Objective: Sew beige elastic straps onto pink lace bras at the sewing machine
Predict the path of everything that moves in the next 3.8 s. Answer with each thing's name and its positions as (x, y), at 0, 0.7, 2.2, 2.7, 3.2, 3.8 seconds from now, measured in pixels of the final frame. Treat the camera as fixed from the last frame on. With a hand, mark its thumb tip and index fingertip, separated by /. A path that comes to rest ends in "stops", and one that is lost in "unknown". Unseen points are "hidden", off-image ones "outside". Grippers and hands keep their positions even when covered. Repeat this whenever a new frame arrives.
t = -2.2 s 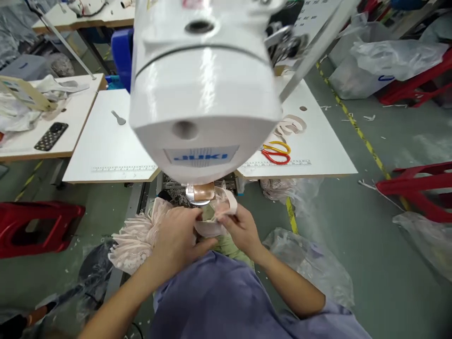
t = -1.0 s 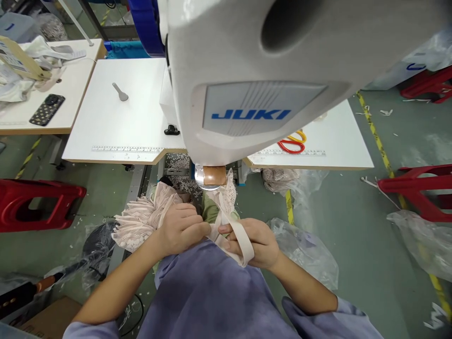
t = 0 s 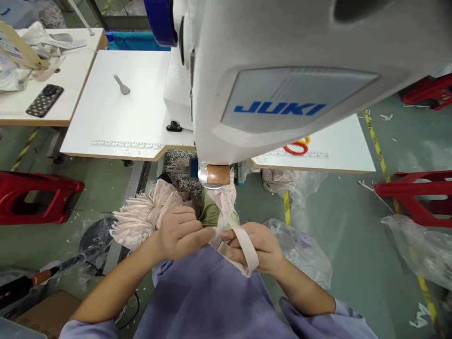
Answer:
pink lace bra: (225, 215) (223, 215) hidden (236, 214) (243, 221) (224, 224)
right hand: (228, 250)/(224, 252) (226, 252)/(224, 256) (239, 188)/(237, 192) (234, 210)/(233, 211) (260, 107)/(266, 106) (293, 123)/(284, 123)

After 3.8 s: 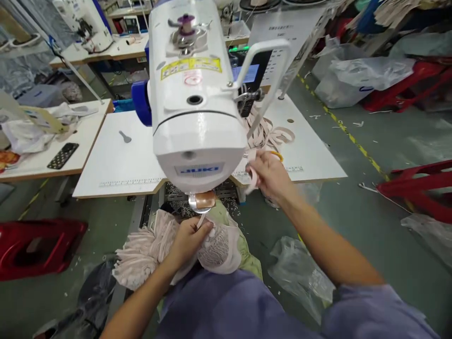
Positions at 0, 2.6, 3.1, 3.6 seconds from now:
pink lace bra: (218, 245) (213, 228) (214, 232) (212, 218)
left hand: (212, 222)/(206, 235) (204, 203)/(210, 200) (203, 204)/(206, 200) (194, 209)/(199, 204)

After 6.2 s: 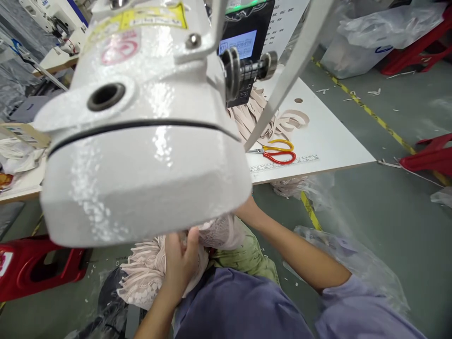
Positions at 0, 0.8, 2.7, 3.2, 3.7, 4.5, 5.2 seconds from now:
pink lace bra: (215, 234) (207, 230) (205, 258) (209, 236) (203, 239) (202, 256) (200, 245)
left hand: (193, 228)/(187, 216) (176, 219)/(182, 216) (204, 247)/(202, 258) (216, 244)/(228, 239) (219, 246)/(219, 259) (208, 240)/(213, 242) (214, 246)/(217, 236)

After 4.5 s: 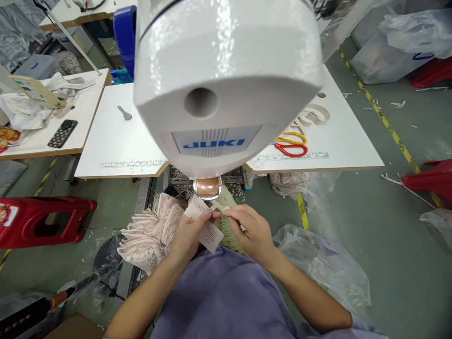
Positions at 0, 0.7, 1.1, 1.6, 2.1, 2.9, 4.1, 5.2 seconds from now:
pink lace bra: (203, 222) (202, 214) (202, 214) (201, 212) (200, 212) (206, 212) (187, 196) (189, 195)
beige elastic strap: (226, 211) (225, 214) (227, 216) (224, 215) (228, 215) (229, 212) (244, 207) (218, 187)
left hand: (211, 209)/(215, 213) (216, 215)/(220, 208) (219, 218)/(220, 216) (217, 217)/(218, 214) (217, 216)/(217, 222) (222, 214)/(221, 211) (197, 238)/(190, 193) (210, 212)/(212, 186)
right hand: (233, 215)/(223, 214) (220, 215)/(220, 217) (223, 218)/(221, 220) (220, 217)/(221, 221) (226, 216)/(227, 214) (222, 216)/(224, 221) (217, 191)/(220, 196) (217, 182)/(212, 184)

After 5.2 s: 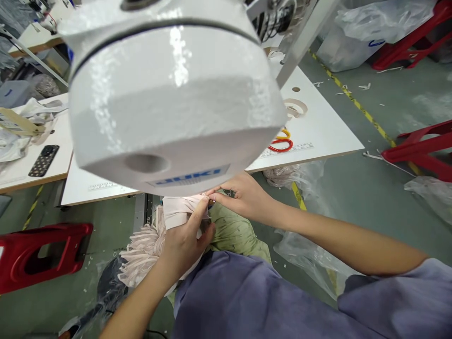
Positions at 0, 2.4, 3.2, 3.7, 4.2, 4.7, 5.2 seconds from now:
pink lace bra: (184, 211) (180, 215) (208, 227) (220, 242) (209, 231) (211, 231) (205, 229)
beige elastic strap: (212, 199) hidden (225, 192) (220, 205) (216, 216) hidden hidden
red and yellow scissors: (279, 142) (279, 142) (279, 142) (279, 142) (279, 142) (279, 142) (281, 160)
left hand: (208, 224)/(205, 198) (203, 218)/(195, 193) (240, 249)/(226, 222) (222, 224)/(219, 236) (213, 221)/(217, 232) (213, 216)/(210, 230) (204, 220)/(205, 229)
right hand: (209, 194)/(205, 197) (203, 164)/(201, 153) (223, 213)/(218, 207) (220, 232)/(228, 241) (217, 222)/(215, 215) (223, 215)/(217, 215) (282, 163)/(279, 154)

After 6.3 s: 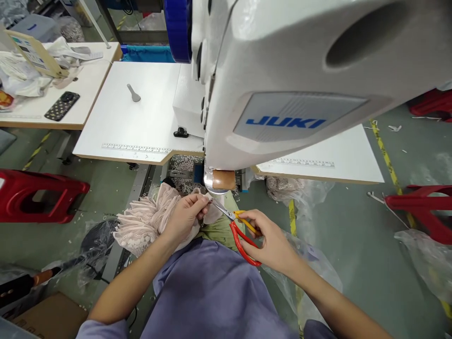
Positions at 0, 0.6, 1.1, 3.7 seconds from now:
pink lace bra: (205, 211) (204, 208) (209, 207) (189, 190)
red and yellow scissors: (240, 231) (238, 223) (299, 158) hidden
left hand: (211, 197)/(205, 209) (208, 197)/(204, 211) (215, 203)/(214, 213) (212, 204)/(212, 175)
right hand: (242, 238)/(237, 220) (241, 226)/(235, 215) (248, 196)/(246, 183) unknown

